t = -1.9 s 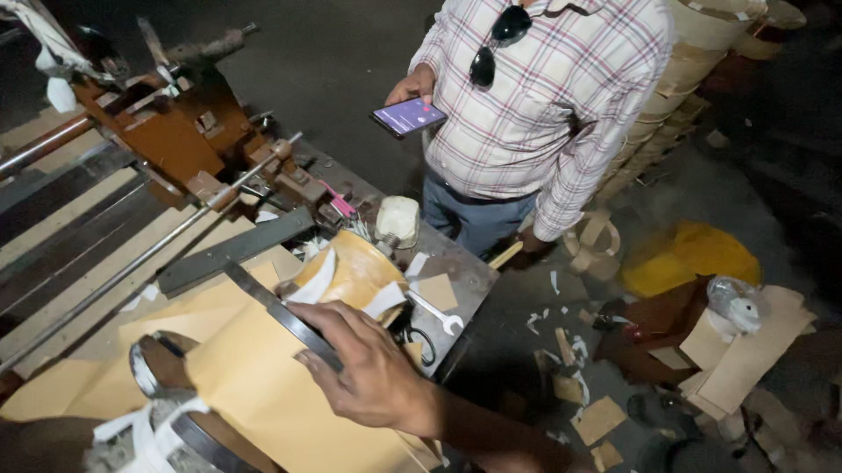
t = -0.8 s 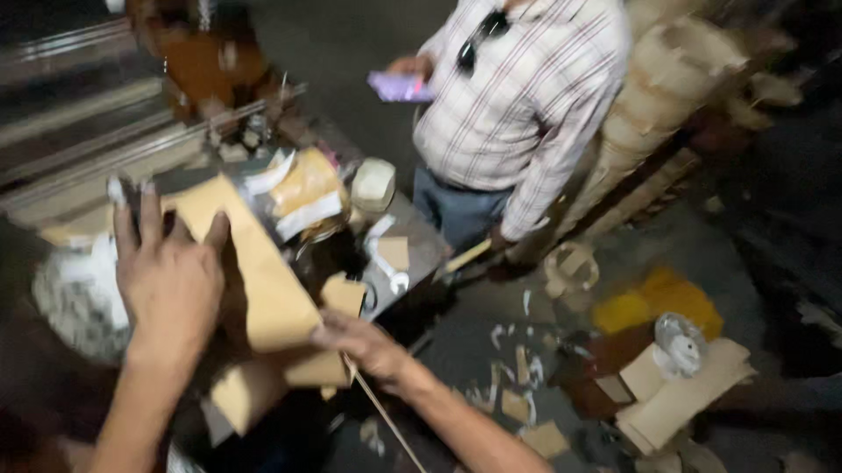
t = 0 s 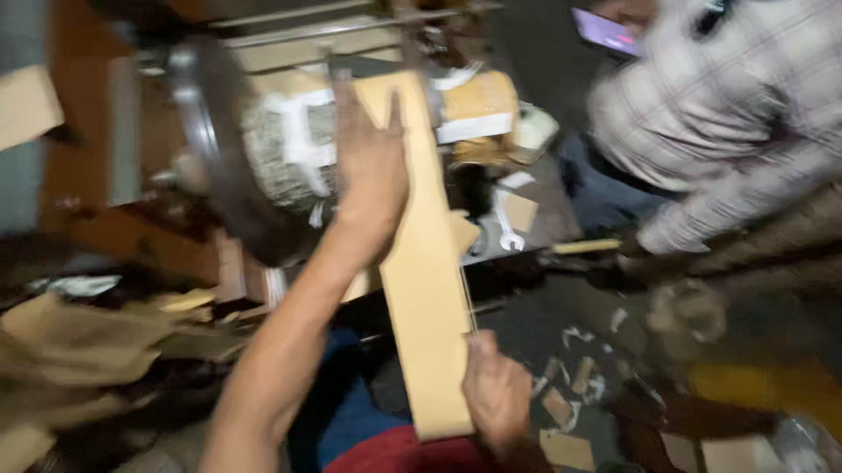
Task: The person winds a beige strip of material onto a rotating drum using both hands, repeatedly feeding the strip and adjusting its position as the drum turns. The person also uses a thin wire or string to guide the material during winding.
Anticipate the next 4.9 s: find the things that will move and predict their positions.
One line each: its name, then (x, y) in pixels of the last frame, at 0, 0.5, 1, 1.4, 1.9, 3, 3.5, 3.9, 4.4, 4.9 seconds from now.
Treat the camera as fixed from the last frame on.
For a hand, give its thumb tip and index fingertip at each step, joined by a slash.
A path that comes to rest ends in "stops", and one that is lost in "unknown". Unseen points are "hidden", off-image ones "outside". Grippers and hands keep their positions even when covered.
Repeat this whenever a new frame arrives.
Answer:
winding drum with metal flanges: (382, 125) (328, 149) (328, 149) (328, 149) (328, 149) (340, 160) (342, 153) (343, 143) (342, 140) (333, 144)
beige paper strip: (424, 263) (384, 240) (388, 245) (374, 195) (367, 188) (345, 140) (342, 133) (347, 126) (308, 169) (308, 169)
thin pale wire: (468, 302) (436, 272) (436, 279) (423, 226) (407, 207) (410, 229) (424, 270) (428, 279) (429, 278) (438, 297)
left hand: (378, 128)/(374, 65) (384, 285)/(393, 289) (384, 296)/(390, 296) (378, 272)/(382, 282) (360, 214)/(342, 209) (363, 189)/(350, 140) (365, 193)/(348, 153) (361, 192)/(347, 151) (208, 211)/(144, 174) (165, 214)/(94, 161)
right hand: (466, 339)/(468, 338) (442, 306)/(453, 310) (438, 296)/(440, 300) (433, 269)/(435, 273) (422, 242)/(431, 251) (439, 305)/(434, 283) (450, 361)/(447, 339) (457, 375)/(451, 357) (466, 390)/(459, 377) (470, 400)/(465, 385)

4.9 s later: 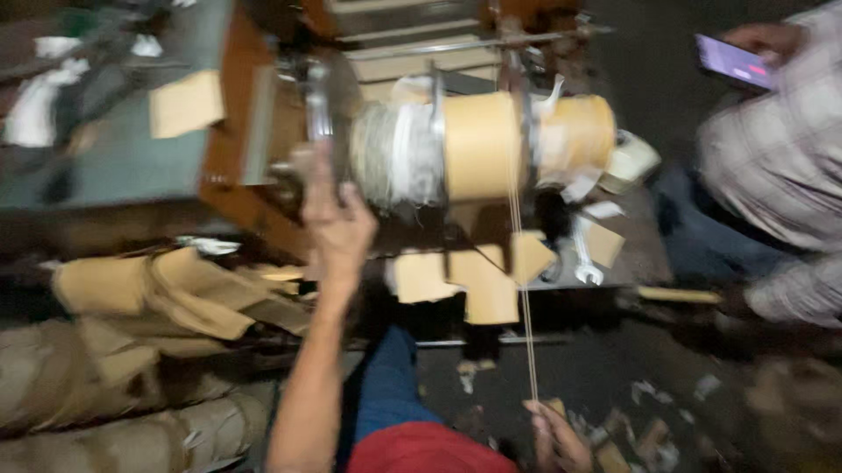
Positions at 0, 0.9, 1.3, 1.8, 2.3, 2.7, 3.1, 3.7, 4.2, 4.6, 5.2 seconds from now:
winding drum with metal flanges: (467, 145) (451, 137) (451, 140) (449, 122) (458, 139) (457, 133) (449, 135) (452, 134) (458, 134) (457, 135) (466, 137)
thin pale wire: (525, 302) (499, 295) (494, 301) (489, 296) (486, 292) (477, 295) (474, 295) (468, 287) stops
left hand: (338, 180)/(310, 134) (321, 173)/(300, 115) (318, 170)/(299, 107) (316, 155)/(294, 87) (331, 161)/(311, 91) (317, 153)/(297, 82) (312, 156)/(297, 88) (311, 151)/(308, 87) (317, 143)/(309, 76) (319, 140)/(306, 73) (319, 132)/(313, 59)
right hand: (539, 413)/(536, 397) (495, 392)/(489, 374) (490, 389)/(484, 371) unknown

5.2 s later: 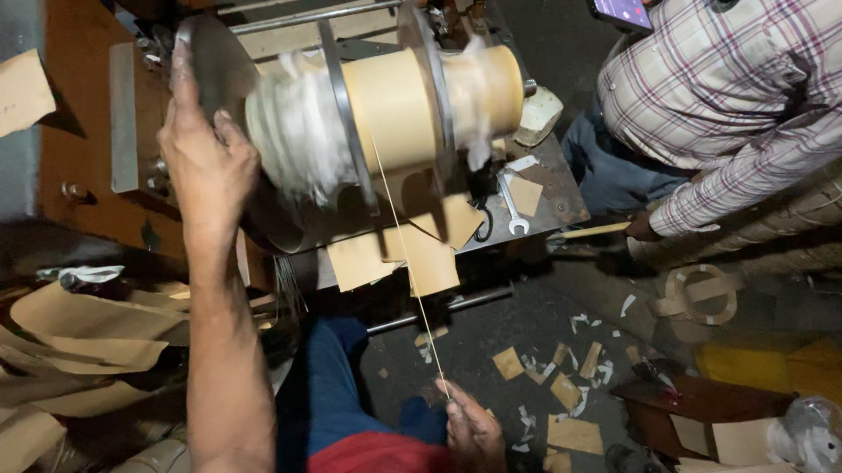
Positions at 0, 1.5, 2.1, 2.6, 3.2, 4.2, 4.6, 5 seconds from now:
winding drum with metal flanges: (382, 113) (384, 112) (392, 125) (393, 140) (379, 135) stops
beige paper strip: hidden hidden hidden hidden (386, 265) (402, 329) (409, 290) (403, 249)
thin pale wire: (409, 269) (400, 251) (398, 235) (394, 216) (400, 268) (400, 268) (400, 268) (409, 318)
left hand: (207, 127)/(176, 39) (226, 141)/(200, 80) (233, 145)/(216, 86) (236, 169)/(220, 119) (339, 325)/(329, 307) (382, 316)/(393, 314) (408, 292)/(378, 248) (394, 267)/(385, 267)
right hand: (451, 406)/(443, 384) (434, 375)/(426, 356) (429, 349)/(420, 335) (421, 323)/(409, 309) (392, 298)/(383, 287) (412, 299)/(414, 295) (395, 224)/(402, 219) (377, 156)/(381, 145)

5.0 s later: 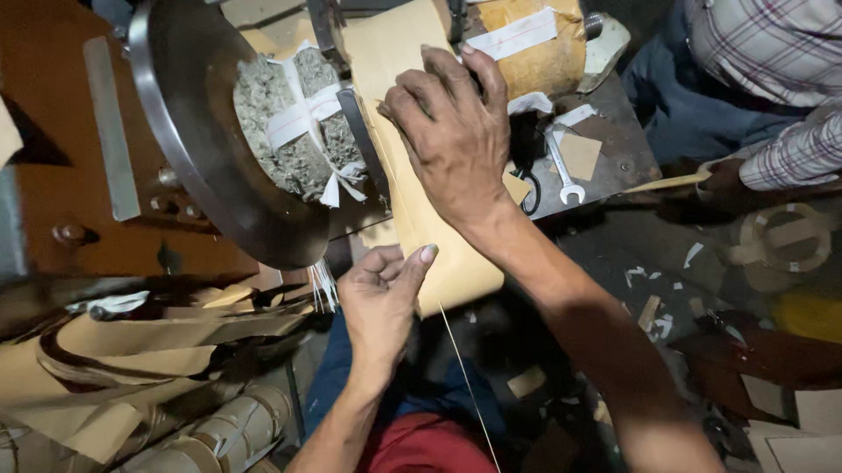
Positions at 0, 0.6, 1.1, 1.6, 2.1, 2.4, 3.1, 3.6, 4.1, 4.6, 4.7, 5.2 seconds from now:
winding drum with metal flanges: (395, 92) (395, 92) (395, 92) (407, 57) (397, 93) (387, 113) (390, 116) (396, 129) (389, 101) (392, 108) (394, 104) (402, 105)
beige paper strip: (434, 230) (424, 197) (428, 142) (479, 226) (447, 239) (420, 210) (408, 166) (417, 178) (422, 186) (414, 159) (411, 148) (428, 165)
thin pale wire: (447, 328) (431, 309) (428, 305) (418, 300) (409, 294) stops
left hand: (424, 250)/(414, 246) (410, 234)/(418, 248) (408, 206)/(402, 231) (434, 52)/(431, 33) (425, 103)/(398, 50) (426, 109)/(393, 62) (355, 43)/(359, 47) (333, 52)/(337, 67) (323, 99)/(334, 101) (330, 78)/(347, 80) (326, 90)/(342, 94) (388, 98)/(385, 69)
right hand: (390, 109)/(394, 92) (378, 88)/(389, 77) (468, 208)/(498, 170) (456, 328)/(472, 296) (477, 372)/(509, 344) (444, 318)/(488, 296) (428, 259)/(477, 234) (427, 270)/(480, 254) (430, 302)/(462, 278) (410, 237)/(430, 219) (403, 227)/(428, 211) (439, 287)/(444, 288)

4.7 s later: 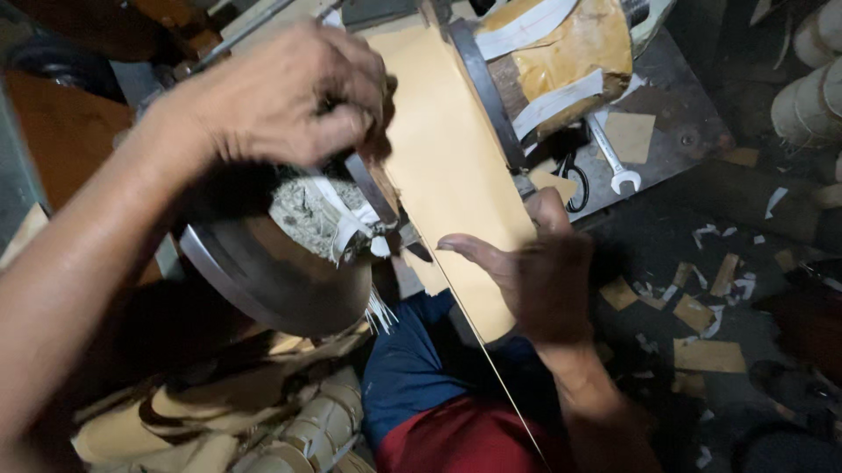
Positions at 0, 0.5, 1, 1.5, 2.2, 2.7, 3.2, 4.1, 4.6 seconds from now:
winding drum with metal flanges: (421, 118) (431, 118) (429, 141) (429, 144) (427, 134) (402, 112) (385, 88) (395, 90) (415, 94)
beige paper strip: (454, 177) (471, 180) (454, 172) (440, 155) (435, 135) stops
thin pale wire: (476, 335) (476, 335) (476, 335) (479, 310) (472, 303) (472, 307) (484, 331) (492, 368) (496, 394)
left hand: (346, 126)/(362, 119) (416, 120)/(405, 81) (467, 138)/(432, 44) (479, 139)/(444, 66) (288, 127)/(305, 84) (256, 250)/(138, 219) (221, 242)/(144, 179) (223, 223)/(132, 168) (222, 220)/(135, 175)
right hand: (453, 252)/(478, 232) (496, 297)/(501, 295) (455, 221)/(458, 240) (520, 374)/(503, 356) (502, 341)/(487, 318) (513, 366)/(497, 345) (530, 401)/(512, 375) (541, 404)/(526, 374) (547, 398)/(534, 369)

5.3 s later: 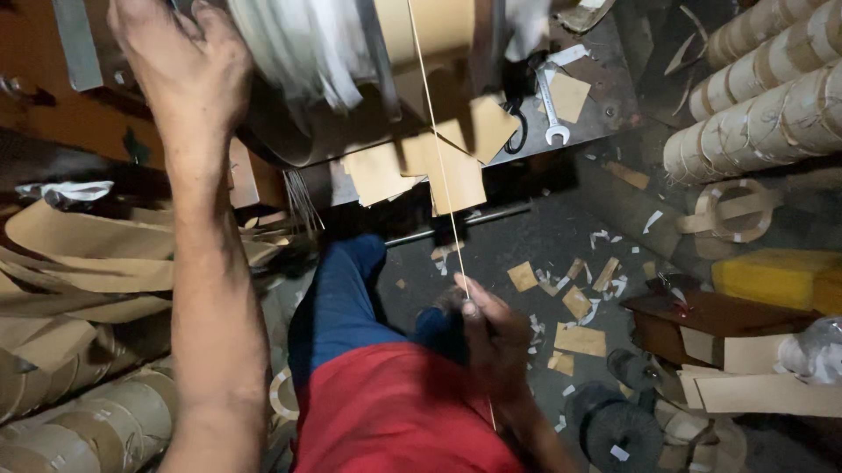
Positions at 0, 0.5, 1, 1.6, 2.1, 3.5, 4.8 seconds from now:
winding drum with metal flanges: (414, 16) outside outside outside outside outside outside
beige paper strip: (378, 173) (376, 175) (368, 170) (369, 173) (383, 198) (466, 284) (483, 264)
thin pale wire: (445, 184) (463, 178) (463, 178) (463, 178) (463, 178) (477, 129) (493, 111)
left hand: (191, 22)/outside (183, 16)/outside (166, 6)/outside outside (158, 3)/outside (216, 61)/outside (201, 23)/outside
right hand: (470, 306)/(465, 282) (391, 213)/(389, 194) (379, 202)/(378, 188) (380, 192)/(380, 187) (389, 198)/(392, 190) (499, 279)/(498, 280) (503, 240)/(491, 232)

